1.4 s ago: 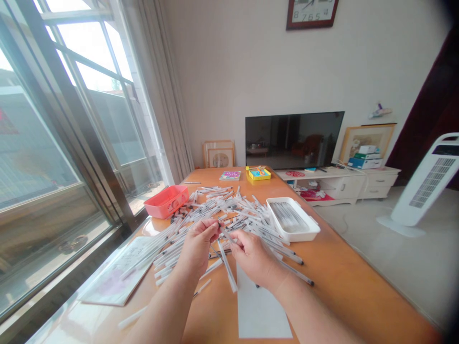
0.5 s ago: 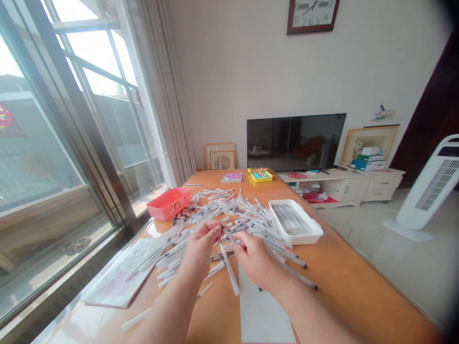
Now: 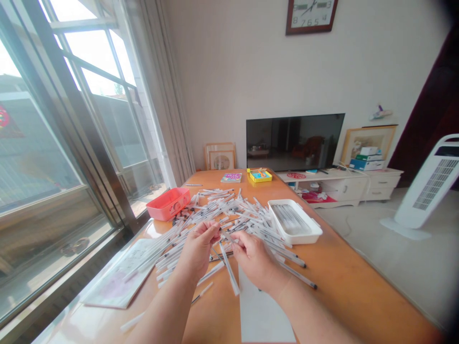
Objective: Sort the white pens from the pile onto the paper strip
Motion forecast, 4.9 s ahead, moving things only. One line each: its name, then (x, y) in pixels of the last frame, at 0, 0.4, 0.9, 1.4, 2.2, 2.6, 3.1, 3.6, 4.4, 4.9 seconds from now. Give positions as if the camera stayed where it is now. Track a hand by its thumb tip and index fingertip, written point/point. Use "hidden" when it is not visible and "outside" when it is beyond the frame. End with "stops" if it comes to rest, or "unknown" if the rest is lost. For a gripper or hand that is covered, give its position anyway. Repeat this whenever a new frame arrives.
white translucent pen: (236, 242) (238, 243) (237, 243) (237, 243) (237, 243) (237, 243) (237, 248) (237, 252) stops
right hand: (236, 246)/(231, 241) (235, 243)/(232, 246) (234, 242)/(231, 246) (234, 241)/(231, 246) (233, 242)/(230, 247) (232, 243)/(234, 248) (233, 239)/(233, 251) stops

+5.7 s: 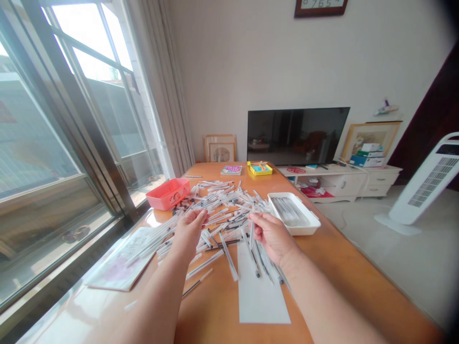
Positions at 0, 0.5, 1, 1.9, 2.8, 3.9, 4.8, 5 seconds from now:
white translucent pen: (252, 229) (257, 223) (259, 222) (264, 214) (251, 221) (231, 232) (232, 221) (236, 230)
left hand: (209, 210)/(209, 213) (226, 225)/(225, 223) (223, 223)/(224, 226) (236, 225)/(235, 226) (227, 223)/(228, 228) (220, 218)/(222, 215) (216, 220)/(216, 219) (228, 226)/(227, 227)
right hand: (250, 215)/(251, 219) (259, 210)/(261, 215) (263, 209)/(264, 214) (267, 208)/(270, 210) (254, 216)/(257, 219) (232, 235)/(225, 230) (242, 221)/(241, 216) (237, 223)/(234, 223)

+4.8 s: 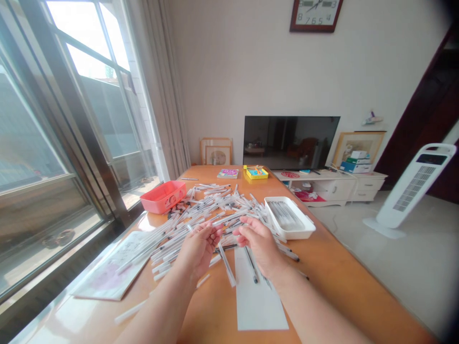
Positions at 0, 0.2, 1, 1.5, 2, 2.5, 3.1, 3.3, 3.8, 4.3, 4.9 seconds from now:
white translucent pen: (231, 226) (234, 234) (265, 217) (277, 210) hidden hidden hidden hidden hidden hidden hidden
left hand: (214, 225)/(214, 224) (226, 230)/(225, 231) (220, 222)/(220, 227) (216, 219)/(215, 225) (205, 215)/(205, 219) (189, 216)/(189, 217) (199, 234)/(199, 233) (200, 233)/(199, 233) (201, 225)/(200, 227) (231, 234)/(228, 237) (208, 244)/(214, 243)
right hand: (241, 225)/(239, 220) (236, 228)/(232, 227) unknown

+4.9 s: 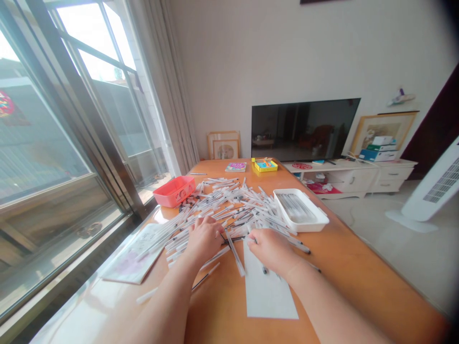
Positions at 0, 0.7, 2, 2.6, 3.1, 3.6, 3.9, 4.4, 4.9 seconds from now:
translucent pen barrel: hidden hidden hidden hidden hidden hidden (223, 212) (231, 221) (237, 228)
thin black ink refill: hidden (223, 232) (246, 216) (249, 216) (250, 217) (250, 218) (259, 215) (262, 212) (277, 198)
white pen barrel: (235, 254) (242, 247) (245, 245) (245, 245) (245, 245) (245, 245) (245, 245) (245, 245) hidden
left hand: (216, 235)/(223, 234) (212, 228)/(217, 229) (210, 224)/(212, 223) (205, 228)/(206, 231) (215, 231)/(216, 232) (213, 221)/(215, 222) (220, 219)/(223, 215) (234, 222)/(235, 224) (239, 232)/(242, 230)
right hand: (253, 241)/(252, 245) (251, 239)/(247, 235) (257, 228)/(254, 227) (258, 226)/(256, 228) (260, 224)/(254, 216) (259, 213)/(257, 209) (268, 207)/(264, 207) (266, 212)/(263, 208) (270, 207)/(266, 208)

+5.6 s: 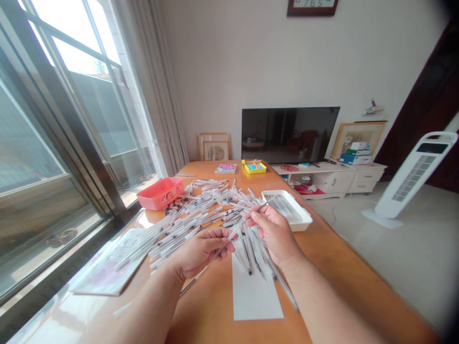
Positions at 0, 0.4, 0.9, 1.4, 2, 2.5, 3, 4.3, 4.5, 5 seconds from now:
translucent pen barrel: (229, 239) (230, 238) (231, 239) (231, 240) (227, 238) (225, 237) (224, 234) (198, 219) (195, 218) (189, 218)
left hand: (231, 240)/(235, 241) (230, 241)/(236, 241) (232, 242)/(237, 242) (233, 243)/(238, 242) (231, 239)/(233, 239) (229, 238)/(231, 238) (226, 236)/(228, 235) (200, 224)/(202, 222) (198, 223)/(198, 221) (193, 222)/(194, 220)
right hand: (253, 211)/(253, 212) (245, 218)/(245, 218) (250, 215)/(257, 200) (245, 219)/(244, 208) (251, 229)/(246, 230) (264, 259)/(256, 251) (260, 255)/(255, 250) (250, 231)/(246, 229) (251, 225)/(247, 224) (227, 239)/(225, 241)

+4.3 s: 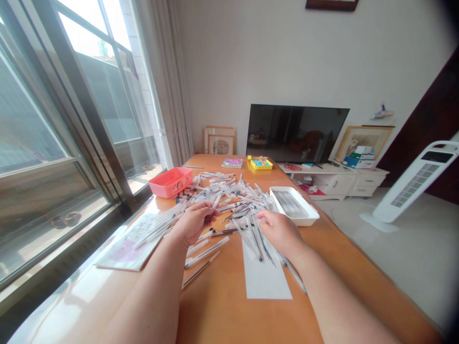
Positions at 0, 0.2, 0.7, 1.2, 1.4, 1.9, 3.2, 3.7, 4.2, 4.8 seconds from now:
translucent pen barrel: (214, 206) (211, 206) (205, 205) (203, 205) (203, 203) (215, 203) (238, 222) stops
small pen tip: hidden hidden hidden hidden hidden (241, 214) (252, 217) (251, 218) (250, 220) (249, 222)
left hand: (216, 212)/(217, 210) (213, 210)/(213, 209) (209, 209)/(209, 207) (206, 208)/(207, 207) (206, 206)/(207, 205) (218, 206)/(217, 208) (245, 221)/(242, 230) (246, 222)/(243, 231) stops
right hand: (263, 221)/(258, 220) (264, 216)/(260, 214) (240, 227)/(238, 229) (208, 227)/(212, 223) (209, 227)/(211, 222) (245, 223)/(242, 220) (255, 217)/(251, 215) (255, 219)/(251, 217) (253, 219)/(250, 218) (251, 220)/(250, 222)

